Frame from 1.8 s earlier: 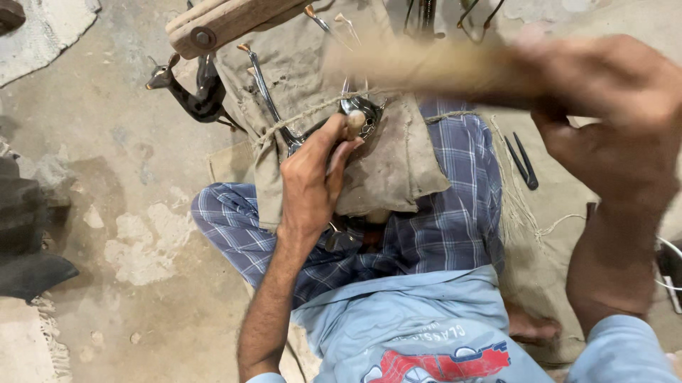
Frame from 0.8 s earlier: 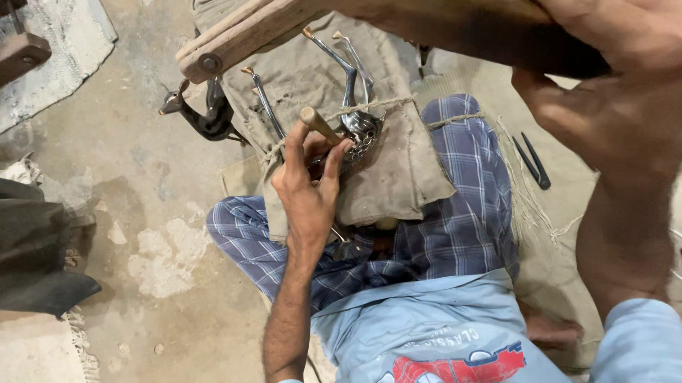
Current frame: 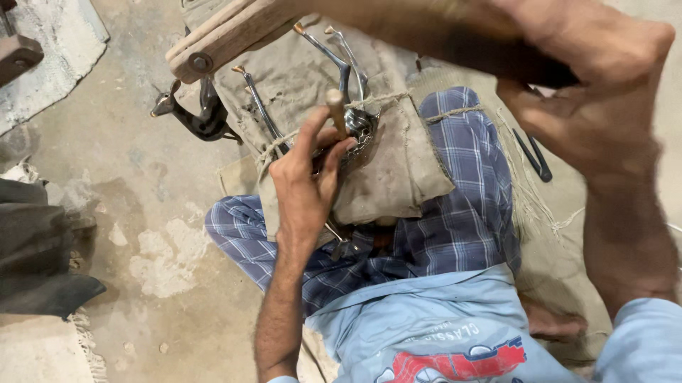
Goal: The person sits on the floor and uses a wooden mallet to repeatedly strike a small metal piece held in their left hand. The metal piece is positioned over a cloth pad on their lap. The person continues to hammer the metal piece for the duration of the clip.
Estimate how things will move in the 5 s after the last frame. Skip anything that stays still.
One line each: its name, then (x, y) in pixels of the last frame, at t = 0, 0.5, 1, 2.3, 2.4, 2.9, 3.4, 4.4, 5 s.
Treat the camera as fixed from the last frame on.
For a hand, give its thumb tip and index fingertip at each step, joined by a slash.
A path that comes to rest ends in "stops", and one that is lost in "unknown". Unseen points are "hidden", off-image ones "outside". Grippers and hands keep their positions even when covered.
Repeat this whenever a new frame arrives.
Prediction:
wooden mallet stick: (469, 32) (502, 78) (495, 88) (516, 51) (523, 47) (499, 53) (499, 91) (486, 129) (535, 78)
small wooden-handled chisel: (339, 117) (357, 114) (384, 119) (356, 115) (355, 116) (342, 119) (344, 108) (376, 116) (387, 120)
left hand: (345, 143)/(324, 105) (359, 139)/(356, 95) (365, 147)/(385, 102) (351, 146)/(345, 101) (351, 147)/(344, 103) (343, 148)/(332, 106) (349, 139)/(335, 93) (361, 147)/(373, 101) (361, 148)/(382, 105)
right hand: (508, 50)/(473, 20) (536, 95)/(518, 52) (507, 113)/(512, 76) (505, 87)/(536, 22) (510, 81)/(528, 23) (511, 91)/(502, 40) (504, 104)/(476, 63) (501, 150)/(492, 102) (493, 138)/(514, 99)

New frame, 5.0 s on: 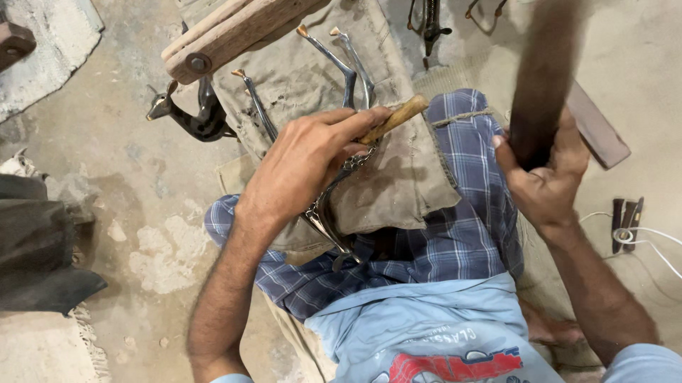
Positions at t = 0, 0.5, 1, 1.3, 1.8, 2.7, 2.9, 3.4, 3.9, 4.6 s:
wooden mallet stick: (543, 80) (524, 51) (511, 29) (511, 11) outside (376, 49) (365, 22) (447, 34) (388, 63) (438, 71)
small wooden-handled chisel: (390, 122) (372, 105) (344, 101) (332, 101) (301, 127) (310, 132) (316, 132) (310, 133) (321, 141) (348, 131)
left hand: (363, 151)/(385, 107) (357, 140)/(367, 93) (340, 138)/(335, 91) (337, 140)/(321, 94) (331, 141)/(289, 118) (337, 150)/(297, 124) (339, 155)/(310, 122) (338, 148)/(301, 129) (345, 151)/(306, 131) (359, 158)/(342, 122)
right hand: (498, 141)/(521, 101) (497, 110)/(510, 56) (496, 76)/(498, 17) (503, 47)/outside (511, 34)/outside (438, 17)/outside (454, 40)/(398, 10) (448, 62)/outside (424, 53)/(357, 24) (486, 86)/(465, 46)

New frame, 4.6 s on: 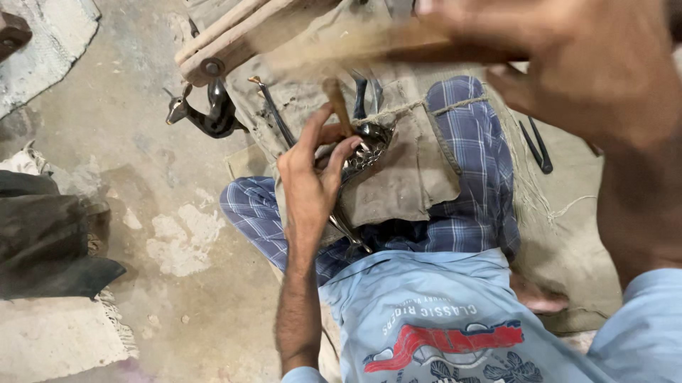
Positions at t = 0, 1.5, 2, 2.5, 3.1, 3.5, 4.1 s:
wooden mallet stick: (437, 43) (546, 110) (534, 156) (499, 137) (490, 75) (512, 50) (507, 33)
small wooden-handled chisel: (341, 112) (405, 133) (414, 147) (406, 125) (377, 103) (356, 100) (351, 101)
left hand: (354, 139)/(333, 101) (371, 153)/(395, 120) (367, 156)/(401, 133) (363, 149)/(394, 108) (365, 136)/(369, 94) (358, 135)/(346, 89) (353, 137)/(340, 97)
right hand: (489, 57)/(466, 13) (510, 151)/(538, 114) (492, 170)/(513, 141) (490, 155)/(503, 116) (504, 111)/(512, 58) (504, 89)/(513, 23) (524, 67)/(484, 14)

